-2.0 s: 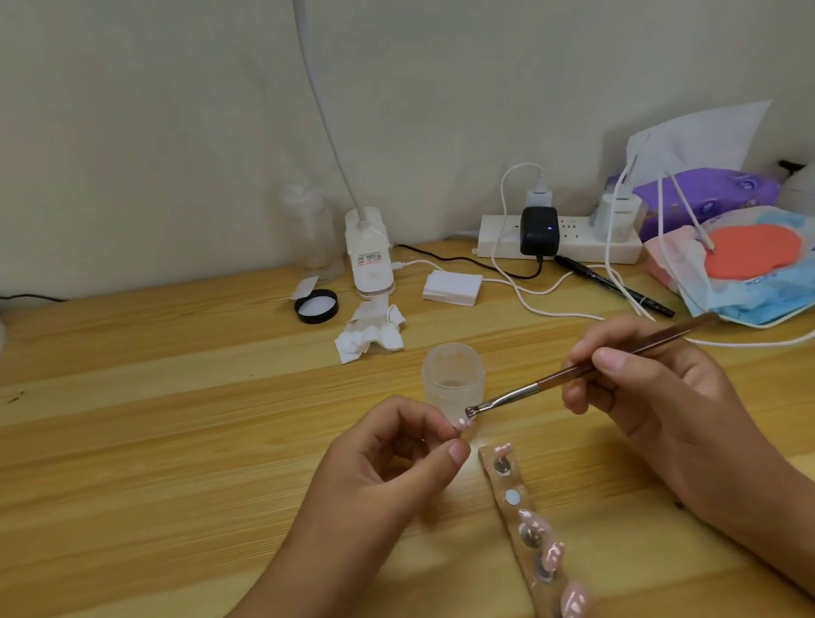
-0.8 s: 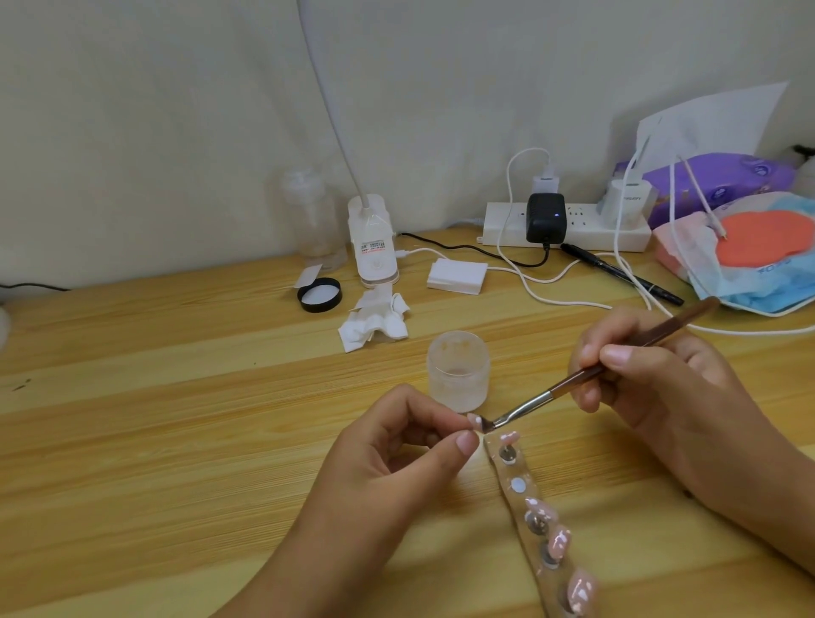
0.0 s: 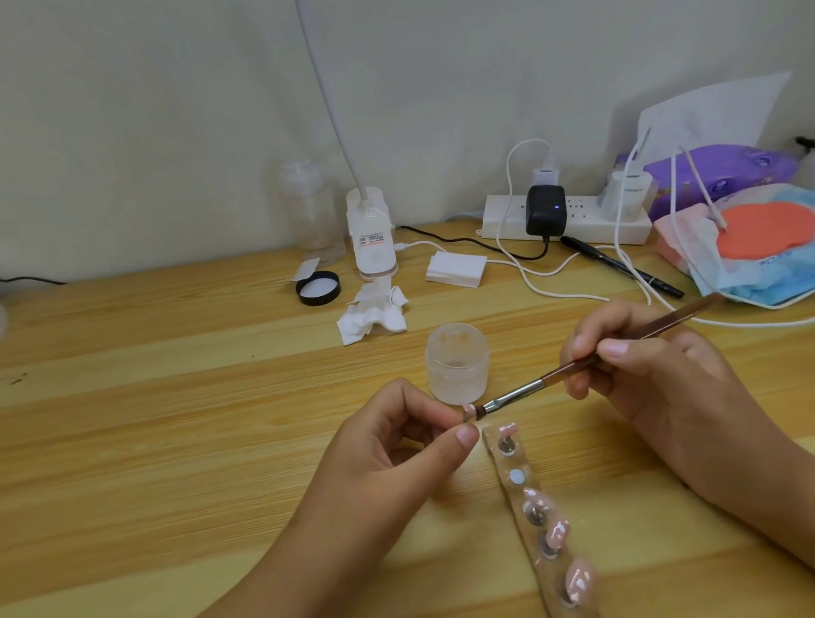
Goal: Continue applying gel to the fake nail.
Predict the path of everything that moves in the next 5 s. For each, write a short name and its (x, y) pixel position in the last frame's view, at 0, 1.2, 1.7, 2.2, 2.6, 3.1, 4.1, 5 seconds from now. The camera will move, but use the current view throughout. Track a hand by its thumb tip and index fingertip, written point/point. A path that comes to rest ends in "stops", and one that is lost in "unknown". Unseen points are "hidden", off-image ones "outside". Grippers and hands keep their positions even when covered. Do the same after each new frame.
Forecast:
brown-handled nail brush: (596, 357) (584, 352) (592, 352) (612, 318) (594, 337) (596, 336) (605, 345) (595, 342)
pink fake nail on metal stand: (467, 413) (471, 422) (470, 422) (470, 411) (477, 419) (480, 415) (479, 420) (482, 421)
left hand: (479, 444)/(462, 436) (484, 446)/(480, 432) (480, 442)/(477, 426) (482, 432)/(475, 424) (483, 444)/(481, 431) (481, 439)/(483, 434) stops
right hand: (596, 350)/(581, 364) (589, 347)/(579, 354) (591, 356)/(583, 353) (615, 325)/(593, 317) (602, 316)/(580, 329) (591, 322)/(578, 331) (615, 349)/(584, 347) (594, 341)/(569, 343)

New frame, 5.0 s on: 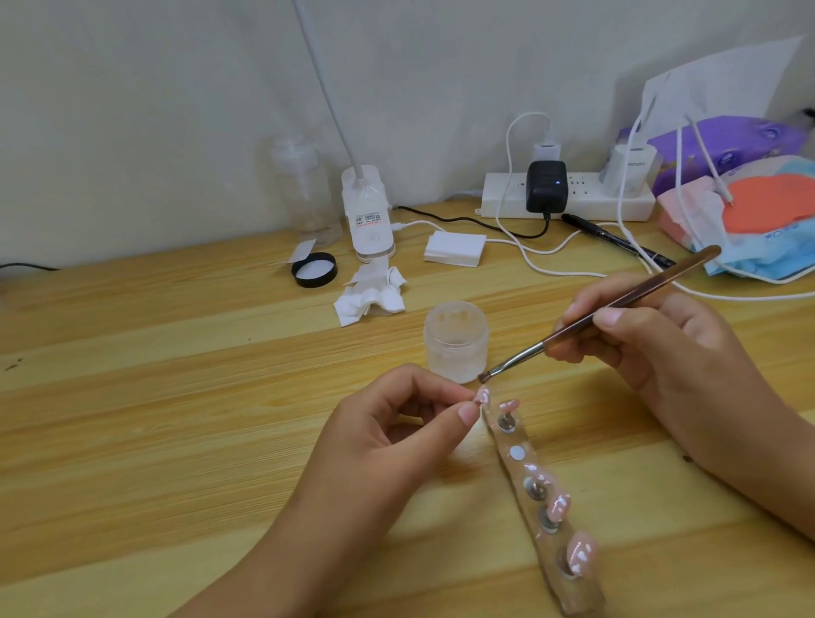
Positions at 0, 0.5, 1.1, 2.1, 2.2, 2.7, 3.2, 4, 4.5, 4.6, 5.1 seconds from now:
brown-handled nail brush: (597, 315) (600, 326) (610, 301) (612, 300) (611, 301) (608, 301) (643, 276) (641, 292) (596, 317) (595, 320) (641, 283)
pink fake nail on metal stand: (481, 398) (474, 389) (456, 388) (517, 435) stops
pink fake nail on metal stand: (537, 480) (537, 480) (537, 480) (537, 480) (537, 480) (530, 473) (460, 388) (426, 357) (455, 380) (453, 379) (440, 367)
small translucent gel jar: (456, 342) (456, 342) (456, 342) (456, 342) (456, 342) (456, 342) (456, 342) (464, 333) (483, 336) (482, 336) (474, 339)
left hand: (479, 418)/(482, 413) (477, 415)/(482, 417) (485, 407)/(474, 399) (539, 495)/(547, 459) (544, 501)/(552, 476) (533, 498)/(542, 491) (478, 420)/(484, 410) (445, 385)/(449, 375) (469, 408)/(472, 404) (467, 407)/(470, 402) (455, 399)/(467, 394)
right hand: (596, 315)/(571, 317) (608, 333)/(576, 330) (613, 303)/(585, 304) (612, 301)/(589, 301) (611, 301)/(587, 301) (609, 301)/(582, 304) (631, 283)/(607, 272) (625, 292)/(583, 289) (571, 330)/(532, 328) (565, 332)/(534, 333) (643, 289)/(597, 292)

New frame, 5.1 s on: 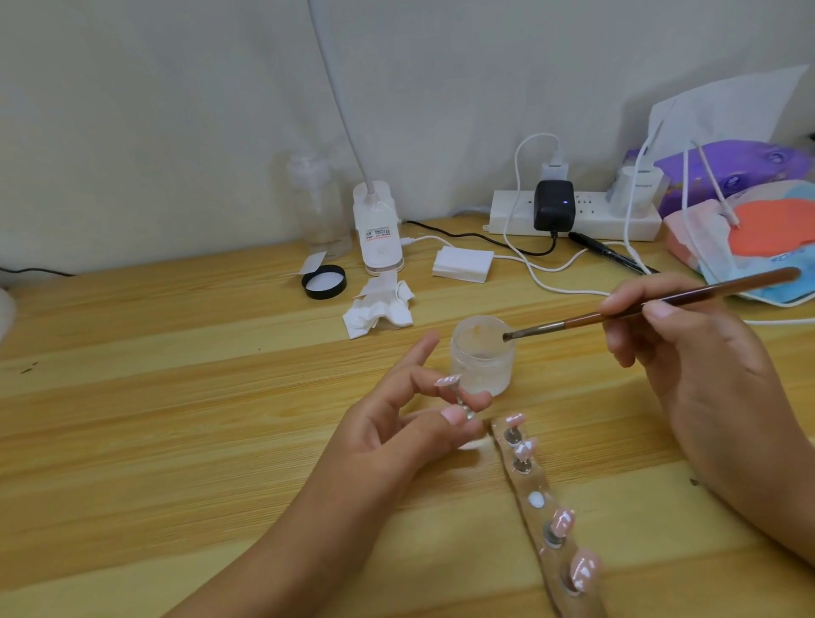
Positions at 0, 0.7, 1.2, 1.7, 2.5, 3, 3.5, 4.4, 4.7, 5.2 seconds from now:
brown-handled nail brush: (648, 306) (658, 306) (627, 317) (612, 330) (615, 337) (614, 347) (611, 345) (612, 346) (619, 341) (620, 335)
pink fake nail on metal stand: (450, 385) (444, 383) (467, 400) (481, 404) (497, 418) (495, 422) (486, 415) (502, 427) (501, 428) (498, 412)
left hand: (464, 417)/(475, 412) (457, 417)/(455, 403) (475, 426)/(480, 405) (490, 432)/(494, 416) (495, 443)/(496, 434) (501, 438)/(501, 428) (496, 448)/(493, 434) (492, 445)/(501, 440) (498, 448)/(499, 440) (492, 431)/(493, 427)
right hand: (650, 312)/(605, 314) (657, 306)/(623, 313) (633, 307)/(608, 305) (617, 317)/(602, 331) (611, 326)/(600, 337) (613, 332)/(602, 352) (616, 336)/(601, 351) (612, 333)/(599, 351) (611, 332)/(603, 347) (617, 325)/(602, 334)

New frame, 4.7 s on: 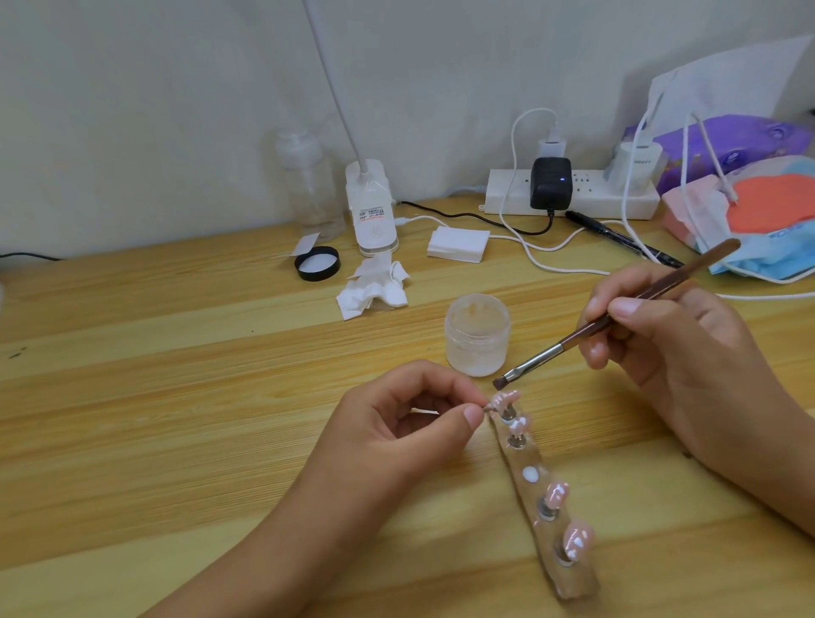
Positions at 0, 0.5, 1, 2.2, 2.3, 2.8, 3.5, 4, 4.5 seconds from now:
brown-handled nail brush: (615, 315) (615, 309) (606, 320) (622, 310) (614, 316) (611, 313) (624, 297) (622, 306) (620, 309)
pink fake nail on metal stand: (495, 403) (492, 387) (482, 380) (497, 405) (497, 406) (499, 408) (462, 367) (550, 473) (542, 462)
left hand: (492, 422)/(493, 415) (486, 406)/(487, 402) (488, 409)/(492, 400) (488, 421)/(499, 419) (490, 423)/(498, 423) (496, 426)/(499, 420) (489, 400)/(477, 380) (541, 487)/(543, 476) (535, 486)/(528, 472)
right hand: (607, 307)/(598, 321) (613, 299)/(598, 308) (604, 311)/(594, 327) (618, 295)/(606, 311) (612, 302)/(601, 321) (608, 298)/(597, 316) (623, 284)/(608, 298) (620, 291)/(608, 305) (613, 296)/(601, 311)

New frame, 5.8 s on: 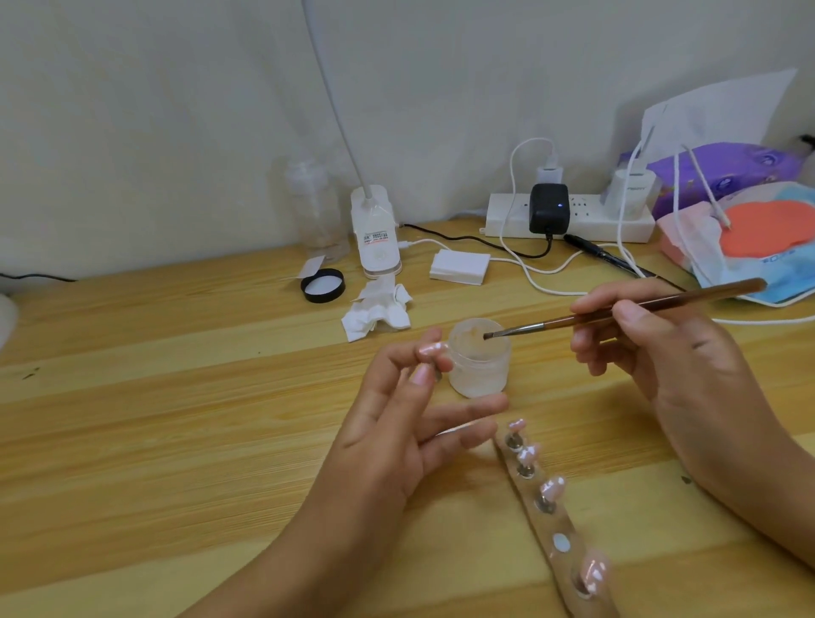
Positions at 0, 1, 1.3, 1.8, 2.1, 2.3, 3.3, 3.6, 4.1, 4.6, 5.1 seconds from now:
brown-handled nail brush: (621, 311) (613, 333) (651, 309) (625, 304) (615, 310) (610, 313) (599, 344) (604, 353) (598, 349) (602, 337) (606, 366)
pink fake nail on metal stand: (430, 352) (486, 398) (457, 372) (443, 360) (464, 382) (467, 380) (474, 400) (472, 399) (467, 398) (459, 401) (464, 394)
small translucent gel jar: (479, 358) (496, 357) (477, 351) (470, 355) stops
left hand: (433, 366)/(460, 365) (467, 398)/(495, 403) (443, 380)/(468, 383) (442, 395)/(452, 378) (463, 415)/(460, 401) (468, 412)/(465, 399) (481, 426)/(479, 416) (478, 423)/(466, 417) (479, 429)/(457, 421) (478, 421)/(470, 408) (473, 417)/(470, 416)
right hand: (621, 307)/(572, 307) (583, 336)/(556, 349) (647, 310)/(610, 320) (639, 270)/(599, 301) (634, 276)/(596, 307) (622, 294)/(589, 310) (595, 335)/(578, 346) (607, 342)/(588, 358) (596, 347)/(569, 351) (604, 332)/(571, 334) (614, 358)/(581, 375)

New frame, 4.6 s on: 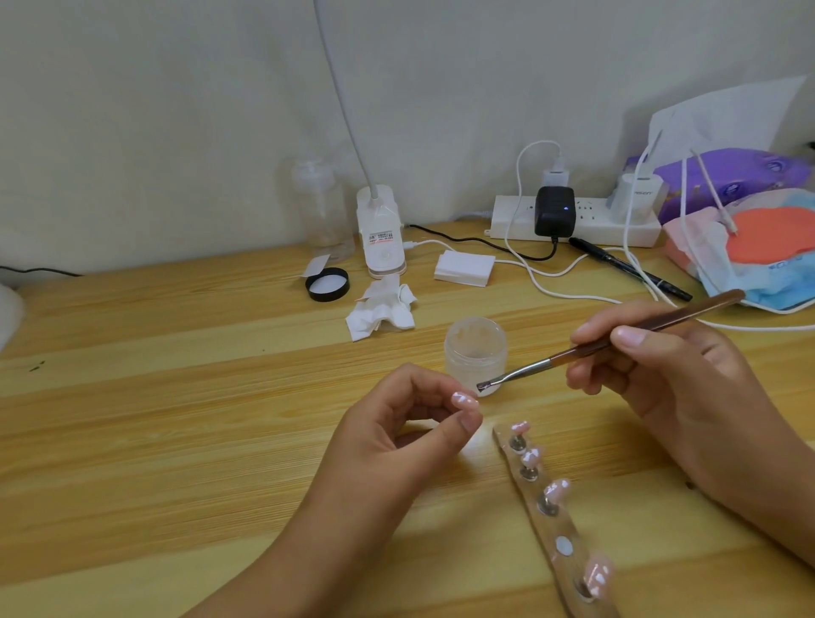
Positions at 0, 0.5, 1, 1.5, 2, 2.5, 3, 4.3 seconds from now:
brown-handled nail brush: (609, 342) (612, 370) (614, 350) (612, 340) (614, 344) (611, 355) (604, 357) (603, 344)
pink fake nail on metal stand: (463, 403) (469, 396) (486, 413) (489, 418) (489, 428) (488, 431) (488, 430) (490, 412)
left hand: (483, 423)/(475, 410) (478, 419)/(474, 418) (493, 433)/(483, 429) (492, 435)/(484, 432) (490, 441)/(485, 439) (486, 441)/(489, 439) (488, 442)/(493, 440) (488, 429)/(487, 424)
right hand: (610, 336)/(578, 338) (620, 362)/(587, 379) (620, 349)/(593, 358) (616, 334)/(585, 345) (617, 337)/(590, 351) (609, 342)/(586, 359) (606, 348)/(580, 366) (594, 336)/(584, 348)

